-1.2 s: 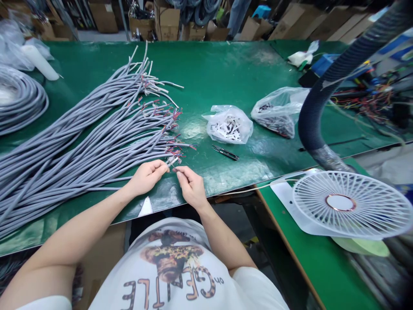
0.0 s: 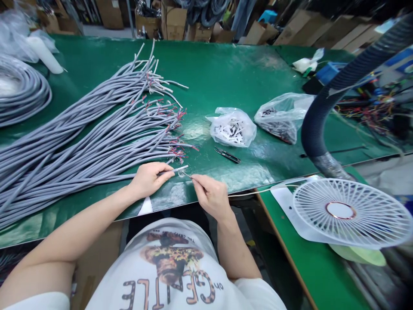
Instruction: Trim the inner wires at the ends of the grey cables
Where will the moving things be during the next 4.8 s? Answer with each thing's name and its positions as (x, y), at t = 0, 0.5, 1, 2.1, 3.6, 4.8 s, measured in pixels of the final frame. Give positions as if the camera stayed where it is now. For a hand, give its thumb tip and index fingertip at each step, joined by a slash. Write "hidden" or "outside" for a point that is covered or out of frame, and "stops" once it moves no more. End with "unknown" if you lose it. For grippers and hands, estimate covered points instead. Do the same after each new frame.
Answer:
thin black pick tool: (196, 180) (195, 182) (193, 180) (179, 213) (195, 182) (190, 180)
right hand: (195, 181)/(188, 178) (196, 183)/(189, 181) (192, 181)/(185, 180) (183, 210)/(176, 214) (195, 183)/(190, 187) (188, 185)/(185, 189)

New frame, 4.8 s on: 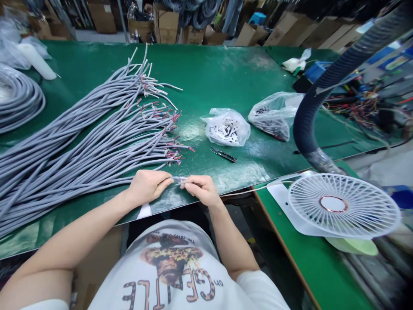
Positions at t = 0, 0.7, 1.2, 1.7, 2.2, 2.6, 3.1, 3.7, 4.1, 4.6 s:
grey cable with stripped end: (115, 183) (111, 190) stops
thin black pick tool: (187, 182) (194, 184) (191, 184) (191, 186) (189, 186) (198, 205) (197, 184) (192, 184) stops
left hand: (172, 180)/(171, 180) (171, 178)/(171, 181) (172, 181)/(171, 183) (172, 185)/(170, 191) (173, 186)/(175, 186) (169, 177)/(170, 177) (169, 179)/(167, 178) (171, 179)/(168, 180) stops
right hand: (186, 186)/(182, 191) (195, 187)/(187, 185) (191, 187)/(184, 185) (190, 188)/(184, 190) (186, 190)/(182, 193) (199, 209)/(189, 216) (193, 185)/(188, 186) (189, 185)/(183, 186) (189, 185)/(183, 187) (186, 183)/(182, 185)

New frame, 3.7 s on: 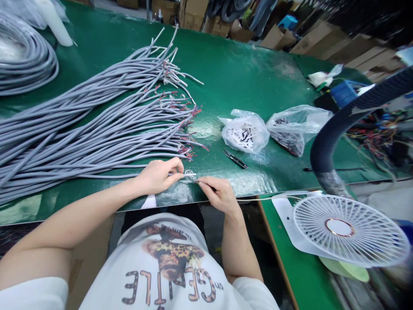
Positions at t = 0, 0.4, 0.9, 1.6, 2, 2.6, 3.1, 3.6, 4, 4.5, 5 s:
grey cable with stripped end: (121, 177) (122, 176) (122, 176) (122, 175) (123, 176) (123, 174) (123, 173) (124, 174) (121, 176) (111, 176) (108, 174)
thin black pick tool: (203, 183) (203, 183) (202, 180) (204, 178) (201, 194) (208, 182) (208, 178) (216, 168) (199, 173) (209, 161) (218, 163)
left hand: (183, 175)/(180, 175) (183, 176)/(180, 175) (182, 176)/(182, 176) (181, 175)/(190, 174) (181, 170)/(188, 164) (183, 173)/(186, 165) (183, 175)/(184, 173) (183, 173)/(188, 168) (182, 169)/(188, 164) (179, 157)/(185, 155) (180, 162)/(185, 143)
right hand: (201, 183)/(193, 183) (200, 184)/(193, 185) (198, 181)/(192, 183) (198, 179)/(191, 181) (196, 192)/(189, 194) (203, 181)/(197, 183) (200, 178)/(194, 179) (211, 170)/(203, 167) (189, 172)/(184, 168) (183, 160)/(181, 160) (185, 164)/(177, 157)

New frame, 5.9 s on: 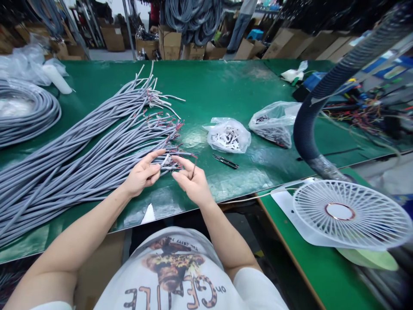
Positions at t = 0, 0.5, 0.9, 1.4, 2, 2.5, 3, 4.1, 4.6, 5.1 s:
grey cable with stripped end: (102, 197) (108, 196) (108, 197) (104, 198) (107, 199) (109, 197) (107, 196) (110, 194) (111, 195) (115, 196)
thin black pick tool: (193, 171) (181, 173) (178, 171) (196, 164) (202, 161) stops
small black snips: (226, 162) (226, 162) (226, 162) (226, 162) (228, 160) (203, 182) (185, 183) (188, 190) (186, 195) (191, 179)
left hand: (162, 165)/(166, 151) (167, 171)/(169, 157) (167, 173)/(169, 170) (166, 169)/(167, 169) (173, 175)/(172, 178) (172, 175)/(170, 185) (171, 176)/(168, 187) (178, 182)/(171, 193) (181, 191)/(171, 202) (176, 180)/(175, 184)
right hand: (176, 172)/(173, 157) (169, 173)/(163, 177) (170, 171)/(162, 175) (198, 168)/(196, 166) (229, 165)/(227, 160) (198, 187)/(195, 186) (180, 186)/(181, 195) (189, 185)/(180, 183) (185, 193)/(186, 197) (177, 189)/(178, 191)

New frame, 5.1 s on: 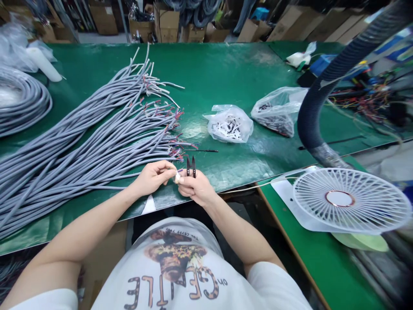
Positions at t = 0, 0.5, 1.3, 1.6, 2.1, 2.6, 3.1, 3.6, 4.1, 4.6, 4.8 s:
small black snips: (191, 169) (185, 177) (190, 167) (194, 163) (201, 158) (185, 165) (187, 160) (186, 155) (189, 162) (191, 161) (184, 157)
left hand: (176, 171)/(175, 175) (175, 172)/(175, 180) (170, 168)/(174, 161) (175, 177)/(180, 175) (172, 169)/(174, 163) (172, 170)/(171, 162) (172, 169)/(170, 162) (175, 174)/(171, 172) (173, 170)/(172, 169) (168, 163)/(167, 167) (170, 163)/(166, 166)
right hand: (176, 179)/(178, 181) (186, 174)/(175, 173) (177, 168)/(181, 174) (179, 166)/(183, 174) (182, 162)/(181, 160) (174, 165)/(175, 170) (175, 162)/(175, 166) (170, 165)/(171, 166) (173, 164)/(173, 167) (175, 161)/(175, 165) (180, 162)/(178, 164)

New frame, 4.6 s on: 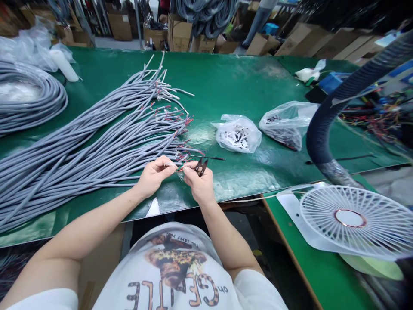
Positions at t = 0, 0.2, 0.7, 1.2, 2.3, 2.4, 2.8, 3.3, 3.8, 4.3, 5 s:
grey cable with stripped end: (119, 184) (118, 185) (122, 185) (123, 187) (127, 188) (129, 188) (124, 188) (125, 186) (121, 188) (120, 188) (113, 189)
small black snips: (201, 168) (194, 164) (187, 183) (187, 182) (218, 156) (243, 135) (257, 141) (201, 172) (198, 167) (193, 164) (195, 175)
scrap of silvery cable wrap: (174, 169) (173, 165) (174, 167) (178, 169) (207, 154) (234, 136) hidden hidden hidden hidden hidden
left hand: (178, 168)/(175, 172) (179, 168)/(174, 171) (182, 172)/(176, 174) (184, 176)/(177, 179) (184, 179)/(184, 170) (183, 178)/(182, 169) (179, 171)/(181, 171) (182, 182)/(181, 180) (180, 177)/(175, 180) (180, 171)/(175, 169) (182, 180)/(176, 177)
right hand: (184, 166)/(183, 170) (189, 167)/(186, 170) (184, 187)/(185, 174) (186, 187)/(187, 178) (207, 153)/(207, 156) (233, 137)/(232, 141) (249, 141)/(245, 145) (187, 175)/(188, 172) (186, 170)/(183, 170) (181, 167)/(180, 168) (183, 173)/(180, 177)

